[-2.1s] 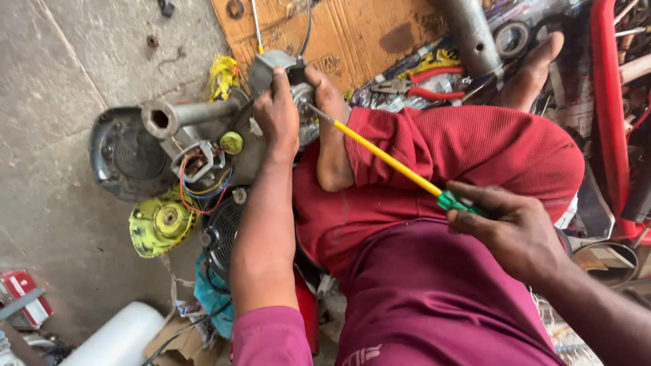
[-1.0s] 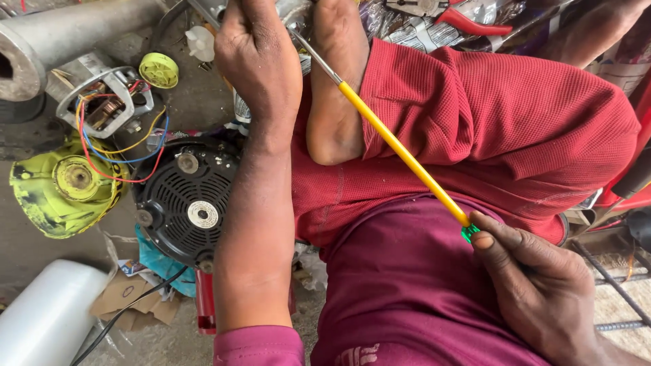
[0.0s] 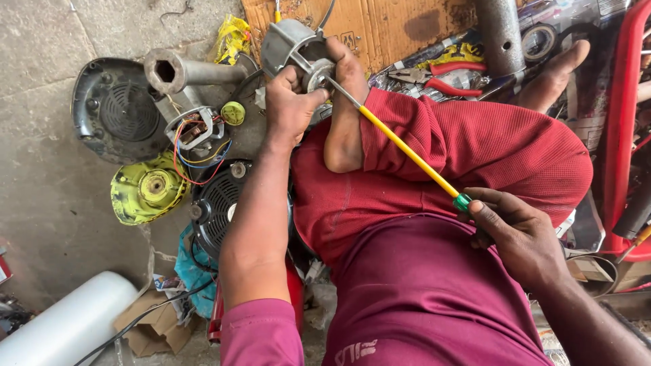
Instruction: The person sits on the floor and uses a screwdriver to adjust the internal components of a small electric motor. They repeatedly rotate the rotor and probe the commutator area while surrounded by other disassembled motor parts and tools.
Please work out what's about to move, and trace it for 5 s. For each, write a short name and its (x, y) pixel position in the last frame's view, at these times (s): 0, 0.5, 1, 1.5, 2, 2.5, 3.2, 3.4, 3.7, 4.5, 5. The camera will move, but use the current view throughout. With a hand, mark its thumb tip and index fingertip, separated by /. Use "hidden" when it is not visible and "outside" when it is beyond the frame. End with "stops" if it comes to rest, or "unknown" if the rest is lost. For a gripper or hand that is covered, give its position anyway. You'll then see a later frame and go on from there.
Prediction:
long yellow screwdriver with green handle: (415, 156) (408, 155) (409, 157) (408, 155) (409, 156) (406, 156) (405, 165) (401, 164) (395, 162) (391, 162) (404, 168)
grey metal motor housing: (295, 51) (289, 57) (290, 57) (290, 56) (290, 57) (292, 58) (294, 58) (291, 57) (290, 60) (295, 70) (289, 62)
left hand: (327, 91)/(319, 74) (325, 87)/(314, 74) (328, 87)/(315, 72) (327, 85)/(316, 74) (327, 84)/(316, 73) (326, 83)/(317, 72) (330, 81)/(313, 70) (327, 78)/(308, 66) (323, 75)/(303, 65) (318, 75)/(299, 63) (323, 86)/(306, 74)
right hand: (474, 206)/(466, 193) (464, 218)/(470, 193) (463, 222)/(468, 197) (461, 222)/(465, 198) (462, 220)/(467, 196) (460, 214)/(463, 192) (459, 220)/(459, 196) (452, 220)/(450, 198) (444, 220)/(444, 204) (453, 211)/(436, 205) (460, 231)/(462, 201)

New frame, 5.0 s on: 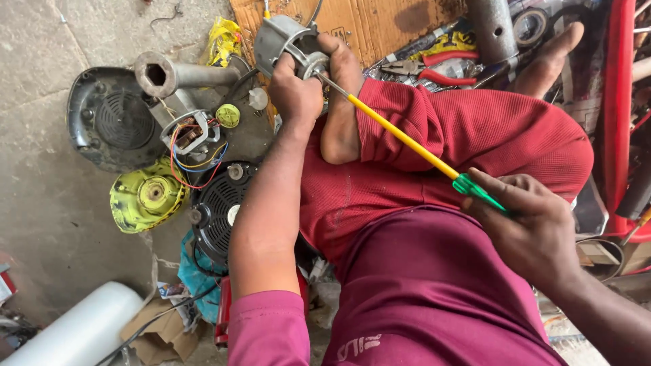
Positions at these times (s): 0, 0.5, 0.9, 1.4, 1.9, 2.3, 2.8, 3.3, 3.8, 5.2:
long yellow screwdriver with green handle: (411, 143) (403, 143) (400, 143) (402, 152) (409, 150) (419, 163) (417, 159) (416, 149) (415, 142) (420, 141)
left hand: (324, 71)/(307, 59) (331, 62)/(312, 52) (328, 56)/(311, 50) (327, 60)/(310, 51) (326, 83)/(313, 64) (310, 86)/(299, 69) (309, 83)/(291, 59) (317, 79)/(306, 62) (324, 76)/(312, 60) (326, 79)/(312, 62)
right hand: (471, 202)/(471, 173) (451, 198)/(452, 176) (453, 201)/(455, 181) (464, 210)/(460, 196) (470, 189)/(457, 184) (482, 209)/(472, 196) (480, 214)/(476, 195) (488, 199)/(487, 181) (486, 191)/(480, 177) (487, 189)/(482, 174)

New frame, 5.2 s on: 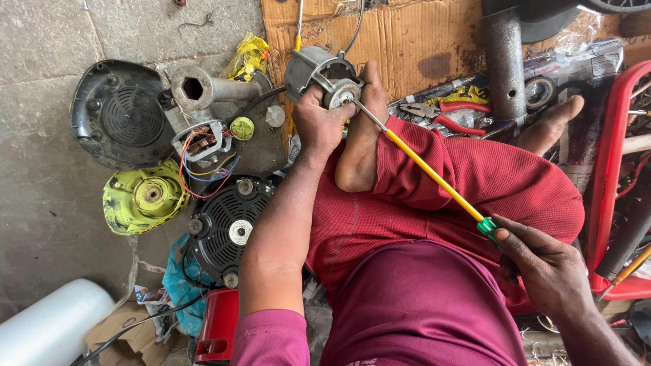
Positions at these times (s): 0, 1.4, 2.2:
long yellow screwdriver with green handle: (438, 179) (450, 189) (465, 193)
grey metal motor housing: (320, 77) (332, 86) (348, 91)
left hand: (355, 104)/(344, 85) (363, 107)/(352, 91) (377, 115)/(369, 96)
right hand: (502, 236)/(495, 219) (501, 253)/(503, 225) (515, 236)/(508, 247)

